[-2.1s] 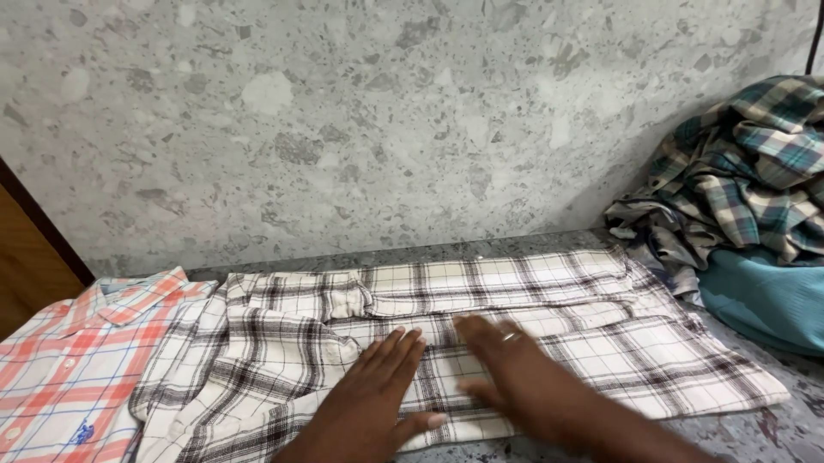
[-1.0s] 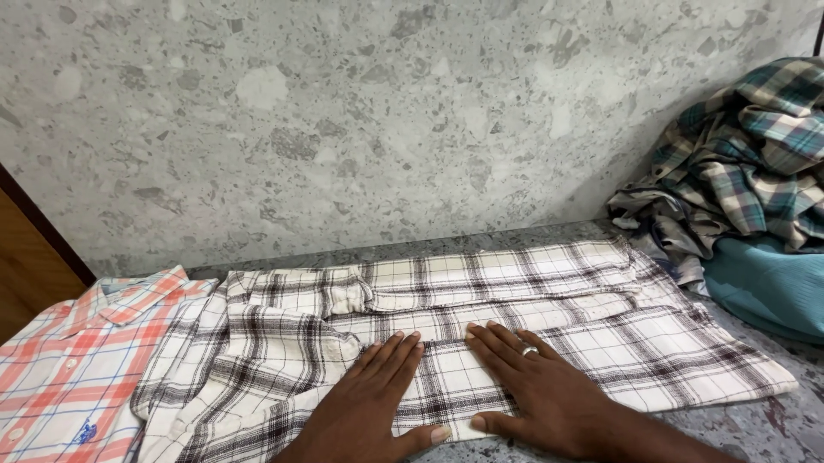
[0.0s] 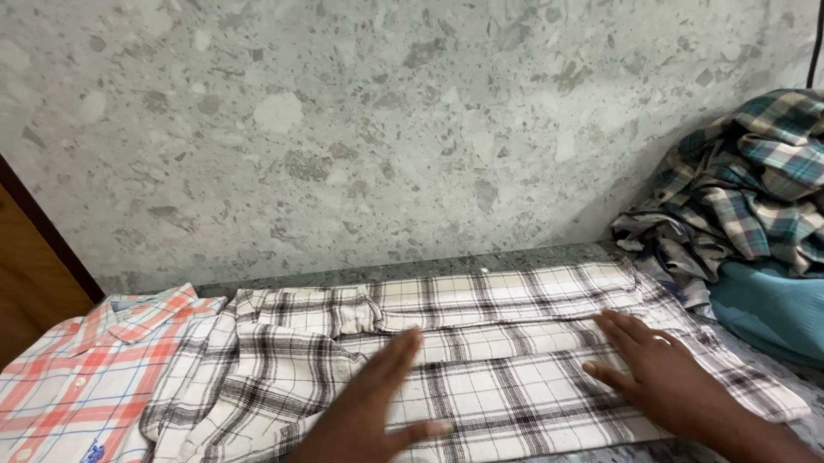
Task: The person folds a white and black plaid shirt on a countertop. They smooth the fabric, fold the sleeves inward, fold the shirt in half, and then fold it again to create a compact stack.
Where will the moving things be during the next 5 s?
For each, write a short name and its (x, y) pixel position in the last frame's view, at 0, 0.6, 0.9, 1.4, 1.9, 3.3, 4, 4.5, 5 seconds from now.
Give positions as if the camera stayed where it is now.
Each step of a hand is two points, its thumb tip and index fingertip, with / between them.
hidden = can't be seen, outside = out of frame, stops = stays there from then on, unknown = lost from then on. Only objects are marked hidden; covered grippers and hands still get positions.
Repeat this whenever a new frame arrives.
white and black plaid shirt: (463, 367) (450, 369) (445, 368) (441, 366) (442, 365) (438, 374) (441, 367) (459, 356) (458, 354)
left hand: (440, 428)/(419, 343) (282, 327)/(258, 352) (273, 330)/(241, 325) (223, 317)/(218, 295) (233, 313)/(225, 329) (218, 428)/(193, 441) (318, 415)/(302, 374) (332, 411)/(311, 372) (481, 344)/(447, 303)
right hand: (591, 368)/(598, 318) (362, 349)/(365, 346) (348, 360)/(345, 338) (351, 353)/(338, 345) (333, 387)/(315, 352) (368, 415)/(355, 419) (340, 438)/(350, 358) (467, 384)/(469, 323) (504, 352)/(514, 306)

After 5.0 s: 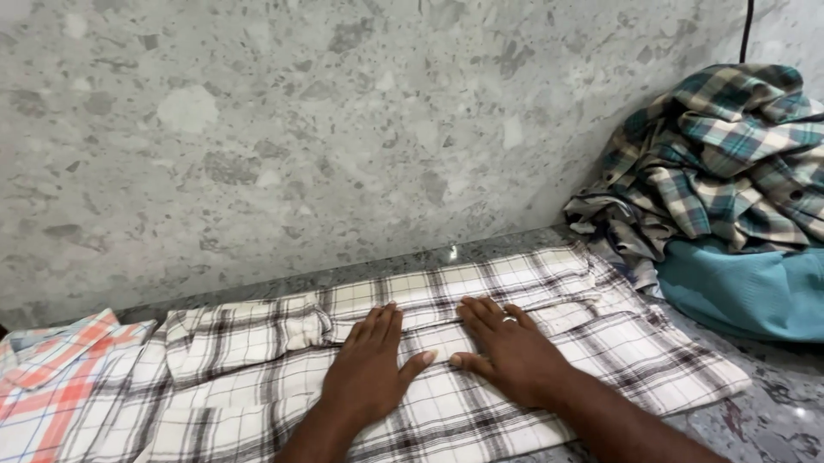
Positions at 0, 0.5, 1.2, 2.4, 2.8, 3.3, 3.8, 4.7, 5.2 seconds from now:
white and black plaid shirt: (406, 367) (407, 366) (421, 358) (448, 326) (449, 335) (371, 348) (368, 346) (365, 358) (361, 358)
left hand: (431, 353)/(396, 310) (422, 355)/(387, 310) (491, 344)/(452, 302) (590, 254)/(596, 226) (552, 231)/(554, 220) (427, 272)/(436, 258) (463, 288)/(444, 261) (453, 337)/(455, 324) (447, 324)/(452, 332)
right hand: (455, 358)/(465, 307) (498, 338)/(512, 290) (586, 317)/(605, 277) (644, 309)/(660, 278) (622, 305)/(627, 237) (491, 409)/(481, 330) (495, 318)/(495, 315) (486, 342)/(484, 329) (476, 324)/(478, 326)

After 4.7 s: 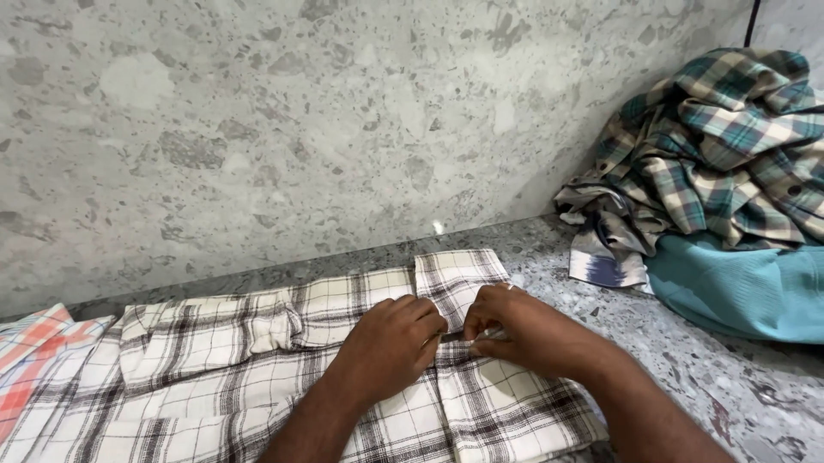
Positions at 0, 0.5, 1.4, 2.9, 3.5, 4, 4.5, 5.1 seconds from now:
white and black plaid shirt: (337, 370) (334, 370) (336, 365) (329, 373) (327, 365) (327, 366) (329, 355) (333, 356)
left hand: (436, 345)/(439, 330) (430, 330)/(436, 339) (445, 335)/(419, 315) (457, 338)/(441, 318) (491, 380)/(453, 312) (474, 313)/(453, 279) (450, 284)/(419, 254) (474, 334)/(449, 338)
right hand: (472, 353)/(470, 337) (462, 331)/(464, 333) (523, 289)/(531, 289) (485, 453)/(483, 424) (432, 313)/(431, 270) (479, 272)/(492, 240) (465, 278)/(479, 245) (505, 308)/(505, 306)

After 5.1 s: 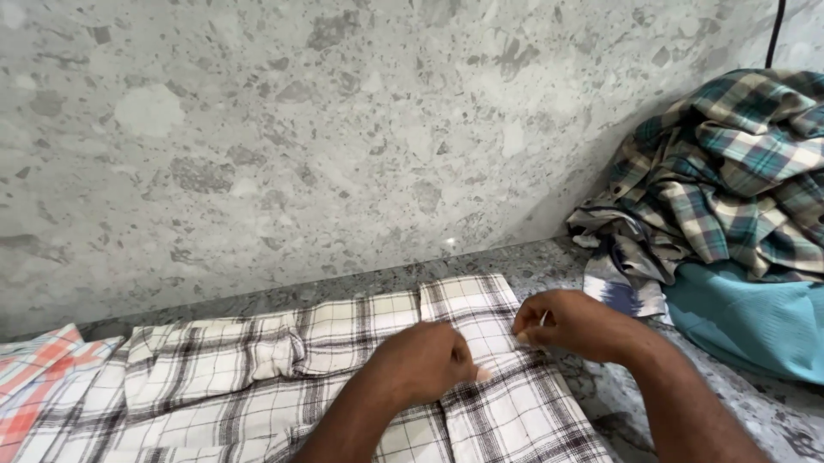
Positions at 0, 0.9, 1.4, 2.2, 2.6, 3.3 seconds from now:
white and black plaid shirt: (337, 388) (337, 390) (339, 391) (332, 406) stops
left hand: (486, 370)/(460, 371) (499, 424)/(486, 413) outside/(487, 403) outside/(453, 359) outside/(438, 358) (459, 401)/(422, 348)
right hand: (520, 340)/(519, 337) (511, 363)/(510, 356) (510, 416)/(510, 376) outside/(500, 379) (539, 430)/(537, 366) (523, 349)/(543, 338)

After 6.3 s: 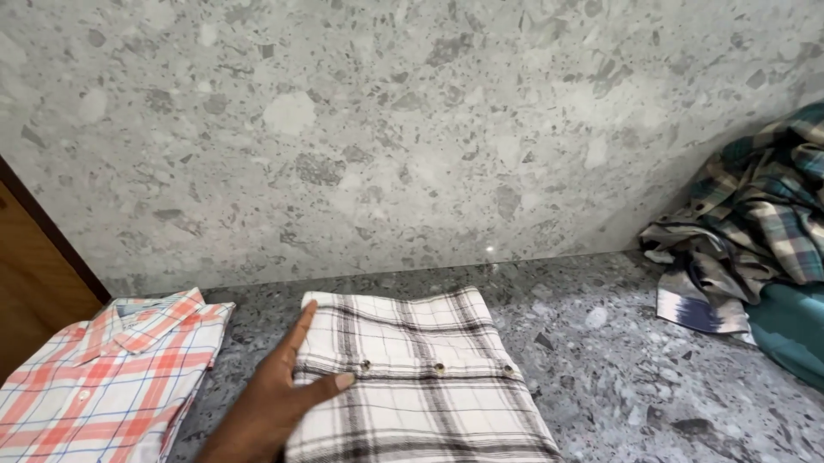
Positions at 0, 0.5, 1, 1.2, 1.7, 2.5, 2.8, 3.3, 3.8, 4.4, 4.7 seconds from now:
white and black plaid shirt: (415, 383) (392, 389) (405, 392) (453, 396) (467, 380) (460, 385) (465, 385) (459, 374) stops
left hand: (350, 374)/(318, 306) (314, 370)/(270, 336) (339, 368)/(322, 346) (409, 335)/(412, 306) (360, 299)/(338, 320) (347, 316)/(321, 344) (364, 341)/(337, 357) (351, 322)/(333, 352) (353, 324)/(345, 344) (354, 335)/(346, 342) (353, 311)/(332, 300)

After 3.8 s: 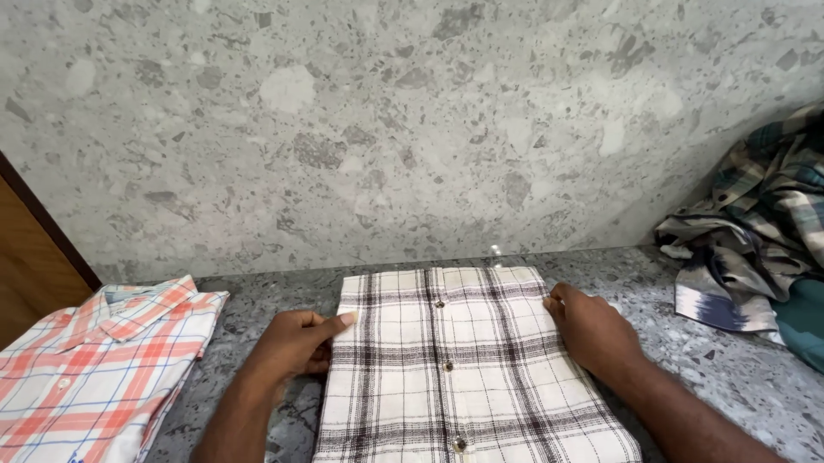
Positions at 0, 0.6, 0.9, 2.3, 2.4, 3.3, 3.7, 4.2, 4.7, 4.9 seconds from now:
left hand: (348, 319)/(339, 339) (348, 331)/(341, 338) (346, 305)/(325, 294) (390, 308)/(353, 270) (409, 317)/(382, 274) (406, 313)/(357, 287) (411, 320)/(360, 287) (439, 319)/(426, 281) (450, 324)/(429, 285) (450, 324)/(425, 283)
right hand: (547, 303)/(557, 308) (536, 304)/(551, 303) (532, 301)/(549, 283) (482, 324)/(502, 266) (464, 341)/(482, 282) (461, 336)/(480, 285) (476, 358)/(489, 297) (438, 344)/(447, 283) (452, 321)/(471, 272) (472, 307)/(501, 267)

